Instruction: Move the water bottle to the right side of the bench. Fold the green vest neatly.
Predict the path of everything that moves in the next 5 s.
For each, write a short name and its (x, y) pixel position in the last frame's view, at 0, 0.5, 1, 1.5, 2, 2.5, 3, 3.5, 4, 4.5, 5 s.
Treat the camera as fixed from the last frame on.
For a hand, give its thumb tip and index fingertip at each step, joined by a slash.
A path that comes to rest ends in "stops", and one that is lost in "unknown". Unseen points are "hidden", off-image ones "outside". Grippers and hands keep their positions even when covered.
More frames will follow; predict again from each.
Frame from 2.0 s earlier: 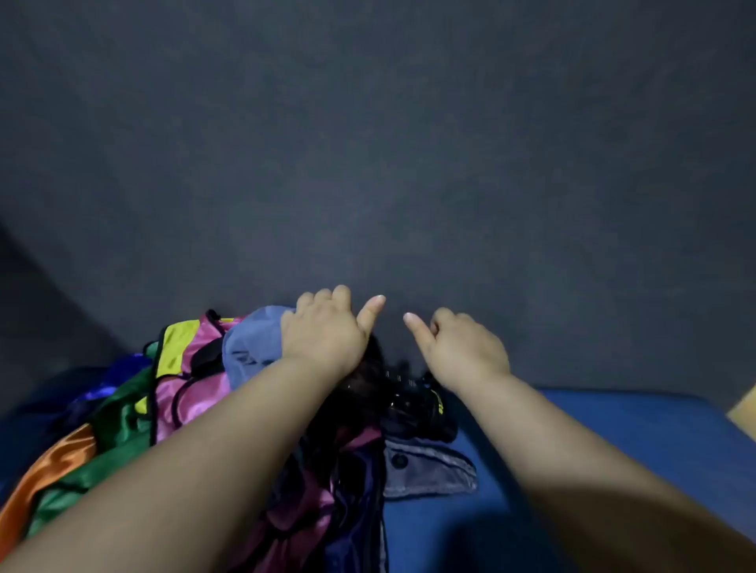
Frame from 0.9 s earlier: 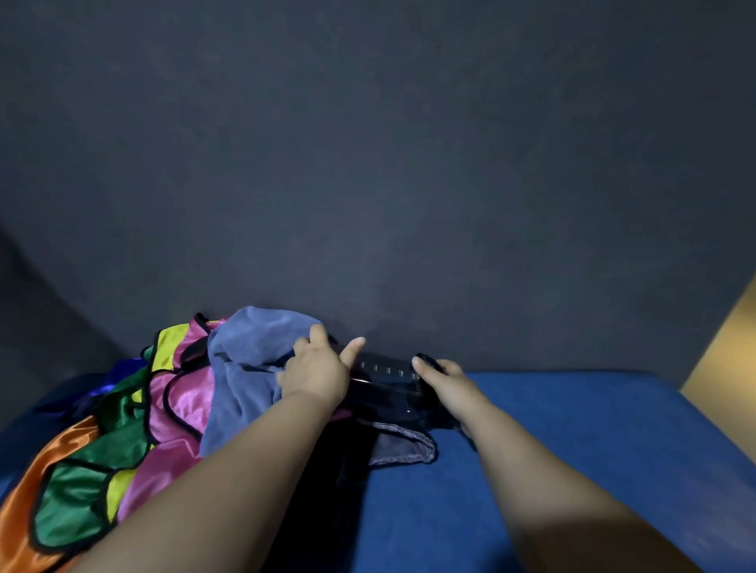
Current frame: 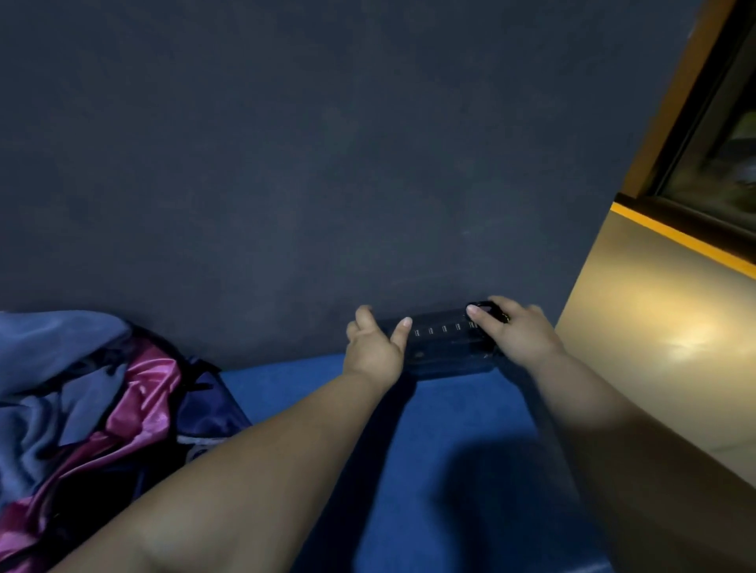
dark translucent water bottle: (446, 343) (459, 341) (457, 331) (456, 330) (433, 329) (486, 315) stops
bunch of pink, yellow and grey-blue clothes: (65, 413) (65, 413) (65, 413) (65, 413) (65, 413) (65, 413) (65, 413) (176, 413) (183, 409) (190, 428) (199, 428)
left hand: (403, 315)/(369, 304) (423, 316)/(387, 306) (419, 305)/(388, 313) (419, 303)/(388, 314) (381, 289)/(356, 305) (60, 361)/(47, 372) outside outside outside outside outside
right hand: (470, 304)/(488, 297) (485, 310)/(504, 301) (484, 298)/(500, 297) (484, 296)/(498, 302) (460, 279)/(478, 277) (198, 318)/(224, 322) outside/(3, 348) outside outside outside/(49, 391) outside/(50, 370)

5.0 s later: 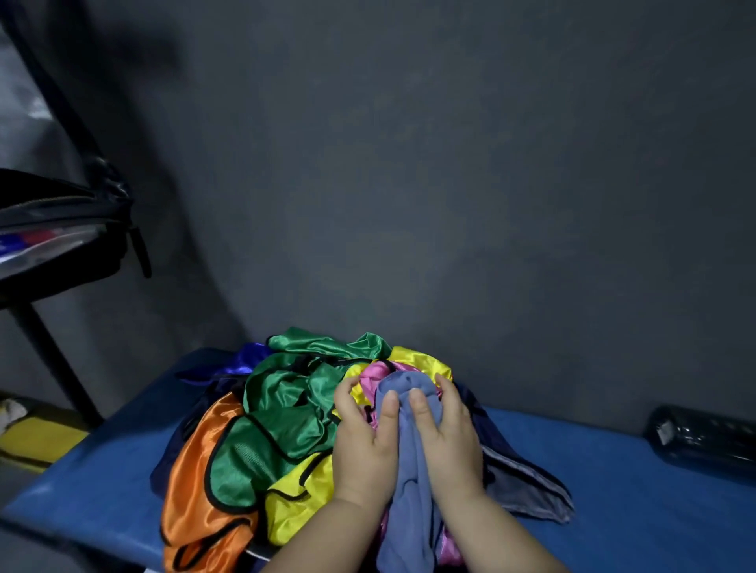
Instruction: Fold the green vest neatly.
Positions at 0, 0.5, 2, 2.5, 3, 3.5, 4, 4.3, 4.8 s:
bunch of pink, yellow and grey-blue clothes: (404, 443) (403, 473) (515, 457) (702, 462) (737, 495) (723, 493) (728, 481) (714, 480) (718, 483)
left hand: (395, 398)/(368, 376) (397, 420)/(393, 442) (572, 441)/(541, 429) outside/(740, 398) outside outside/(754, 466) outside outside outside/(753, 419)
right hand: (409, 384)/(433, 371) (397, 417)/(415, 438) (576, 436)/(569, 451) outside outside outside outside outside outside

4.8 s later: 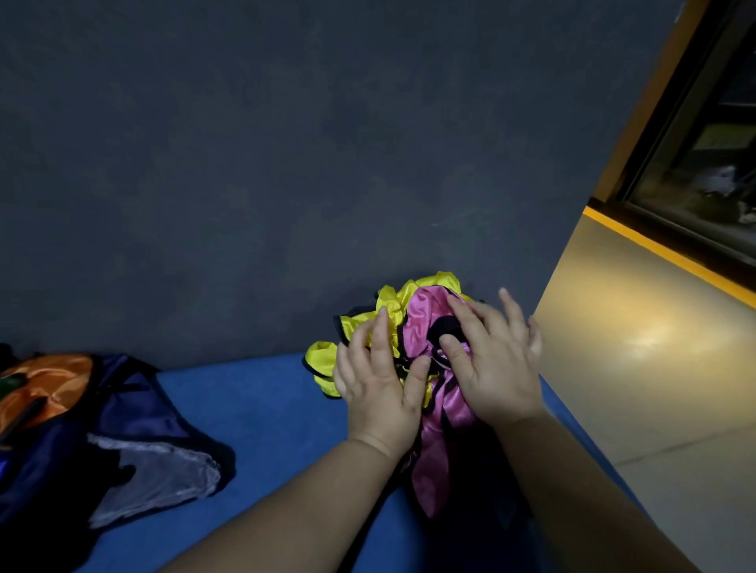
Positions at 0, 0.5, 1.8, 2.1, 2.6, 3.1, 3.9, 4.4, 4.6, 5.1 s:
bunch of pink, yellow and grey-blue clothes: (423, 360) (421, 355) (401, 395) (460, 341) stops
bunch of green, orange and blue vests: (33, 396) (33, 396) (33, 396) (33, 396) (33, 396) outside outside outside outside outside
green satin vest: outside outside outside outside outside (76, 440) (82, 456) (79, 462) (92, 462) (106, 468)
left hand: (424, 352)/(380, 306) (434, 370)/(414, 319) (336, 403)/(314, 329) (98, 444)/(123, 349) outside outside outside outside outside outside
right hand: (450, 328)/(455, 294) (441, 349)/(443, 307) (403, 362)/(395, 310) (179, 410)/(224, 336) outside outside outside outside outside outside

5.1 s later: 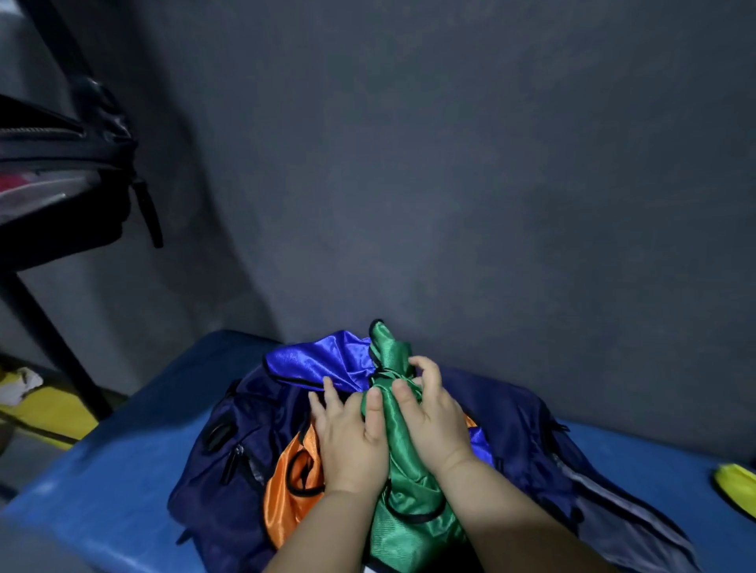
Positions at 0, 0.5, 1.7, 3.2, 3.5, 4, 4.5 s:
bunch of green, orange and blue vests: (396, 431) (400, 440) (617, 459) outside outside outside outside
green satin vest: (404, 455) (409, 457) (751, 553) outside outside outside outside
left hand: (374, 394)/(379, 403) (386, 392)/(366, 365) outside/(720, 346) outside outside outside outside
right hand: (399, 386)/(407, 359) (397, 387)/(400, 384) outside outside outside outside outside

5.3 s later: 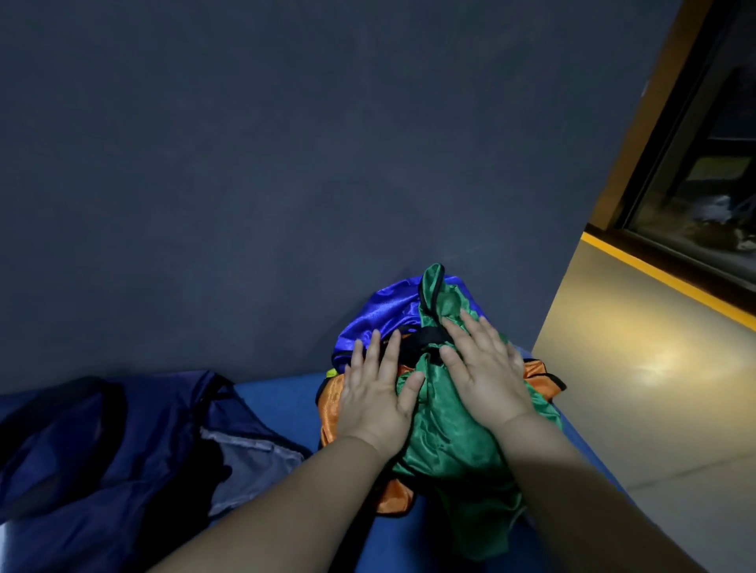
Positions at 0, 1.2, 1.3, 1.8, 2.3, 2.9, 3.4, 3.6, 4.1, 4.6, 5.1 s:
bunch of green, orange and blue vests: (431, 396) (434, 373) stops
navy duffel bag: (112, 473) outside outside outside outside outside outside outside outside outside outside
green satin vest: (451, 419) (466, 400) (466, 400) (466, 400) (466, 400) (466, 400) hidden hidden hidden hidden hidden
left hand: (418, 372)/(394, 328) (15, 498)/(9, 456) outside outside/(2, 512) outside outside outside outside outside outside outside
right hand: (446, 346)/(445, 315) (219, 423)/(254, 433) (213, 420)/(249, 428) (35, 503)/(110, 433) (13, 531)/(93, 460) outside outside outside outside outside outside

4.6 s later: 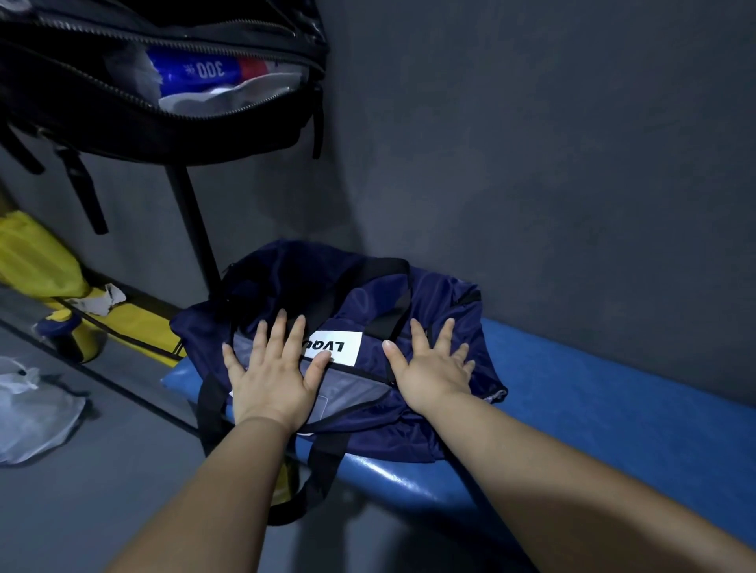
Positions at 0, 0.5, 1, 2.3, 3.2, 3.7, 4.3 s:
navy duffel bag: (340, 351) (338, 350) (356, 354) outside stops
left hand: (323, 348)/(298, 312) (322, 348)/(297, 311) (323, 345)/(300, 311) outside outside outside outside
right hand: (386, 340)/(415, 319) (385, 341)/(415, 318) (399, 350)/(420, 325) outside outside outside outside

